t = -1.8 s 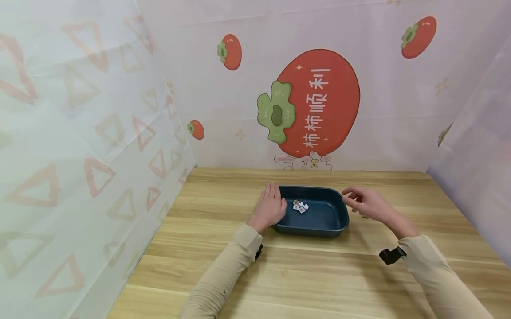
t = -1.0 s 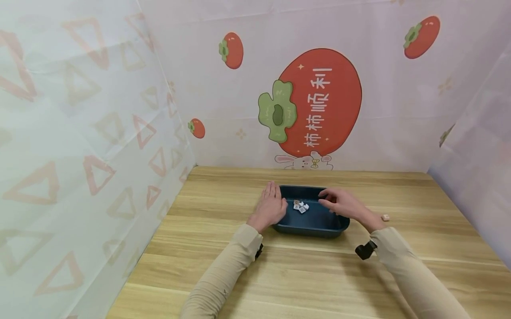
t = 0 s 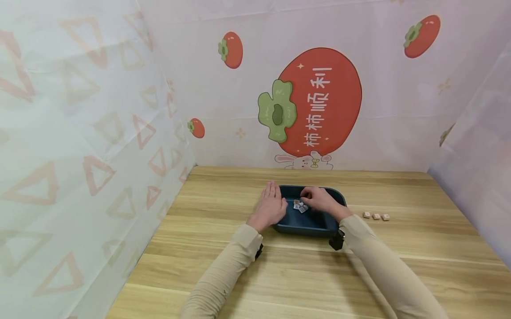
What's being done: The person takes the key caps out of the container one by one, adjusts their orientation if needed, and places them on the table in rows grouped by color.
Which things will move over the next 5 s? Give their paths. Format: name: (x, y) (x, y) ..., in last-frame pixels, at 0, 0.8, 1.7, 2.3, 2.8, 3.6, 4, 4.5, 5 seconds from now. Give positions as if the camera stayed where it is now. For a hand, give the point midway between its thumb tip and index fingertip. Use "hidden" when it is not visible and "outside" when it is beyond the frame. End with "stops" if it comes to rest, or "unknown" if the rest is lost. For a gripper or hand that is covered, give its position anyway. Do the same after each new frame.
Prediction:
pink key cap: (297, 202) hidden hidden hidden (306, 193) (323, 189) (332, 189) (348, 191) (368, 195)
right hand: (302, 199) (295, 200) (295, 202) (297, 201) (304, 200) (322, 189) (331, 190) (348, 193) (369, 197)

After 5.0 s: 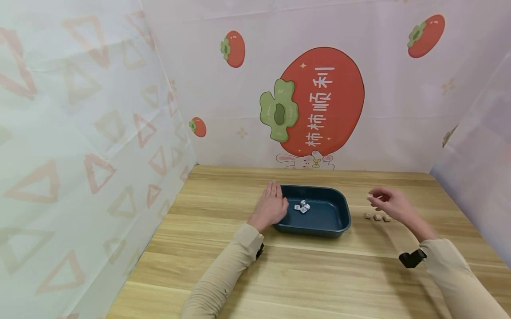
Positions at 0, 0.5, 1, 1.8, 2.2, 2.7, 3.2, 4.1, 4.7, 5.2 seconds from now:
pink key cap: (370, 196) (386, 203) (395, 211) (397, 217) stops
right hand: (370, 198) (387, 205) (397, 213) (401, 219) (402, 220) (395, 211) (375, 199) (338, 197) (317, 203) (308, 206)

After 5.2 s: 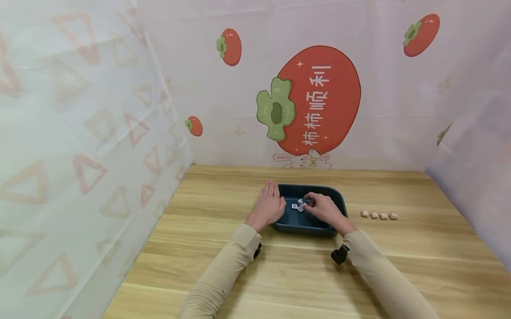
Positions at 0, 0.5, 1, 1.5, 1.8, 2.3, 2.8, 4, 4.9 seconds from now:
white key cap: (295, 206) (295, 206) (295, 205) (295, 203) (299, 201) (308, 199) (323, 198) (355, 201) (365, 219)
right hand: (305, 205) (295, 205) (292, 206) (295, 203) (298, 201) (307, 200) (322, 199) (355, 203) (365, 221)

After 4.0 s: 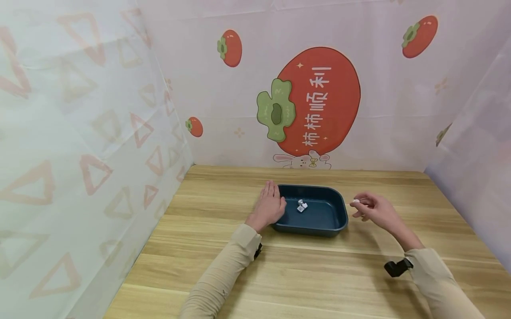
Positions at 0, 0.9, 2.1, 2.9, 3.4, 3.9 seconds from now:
white key cap: (355, 201) (366, 219) stops
right hand: (355, 203) (366, 221) (364, 212) (344, 202) (321, 202) (309, 204)

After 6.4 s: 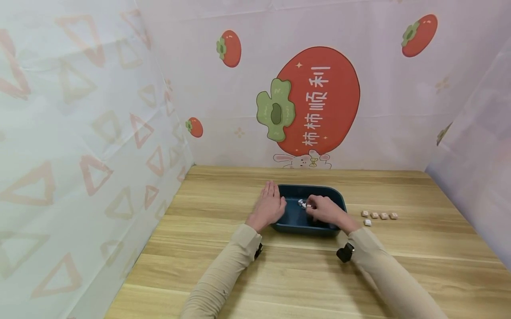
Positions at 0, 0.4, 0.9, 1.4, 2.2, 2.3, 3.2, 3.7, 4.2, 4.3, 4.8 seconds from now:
white key cap: (308, 206) (316, 205) (325, 205) (345, 203) (371, 213) (372, 214) (378, 222) stops
right hand: (307, 209) (314, 207) (325, 207) (345, 206) (370, 215) (372, 217) (377, 223) (378, 222) (367, 212) (364, 209) (347, 202)

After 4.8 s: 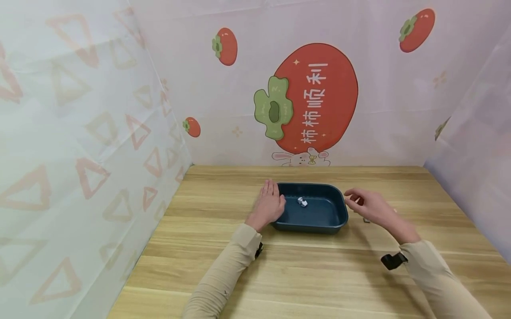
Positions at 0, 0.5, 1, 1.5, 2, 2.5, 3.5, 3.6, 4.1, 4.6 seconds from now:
white key cap: (304, 203) (304, 203) (304, 203) (304, 203) (304, 203) (307, 201) (316, 193) (319, 192) (332, 193) (348, 195)
right hand: (347, 200) (324, 203) (312, 203) (305, 204) (303, 204) (307, 203) (315, 194) (317, 194) (332, 194) (348, 195)

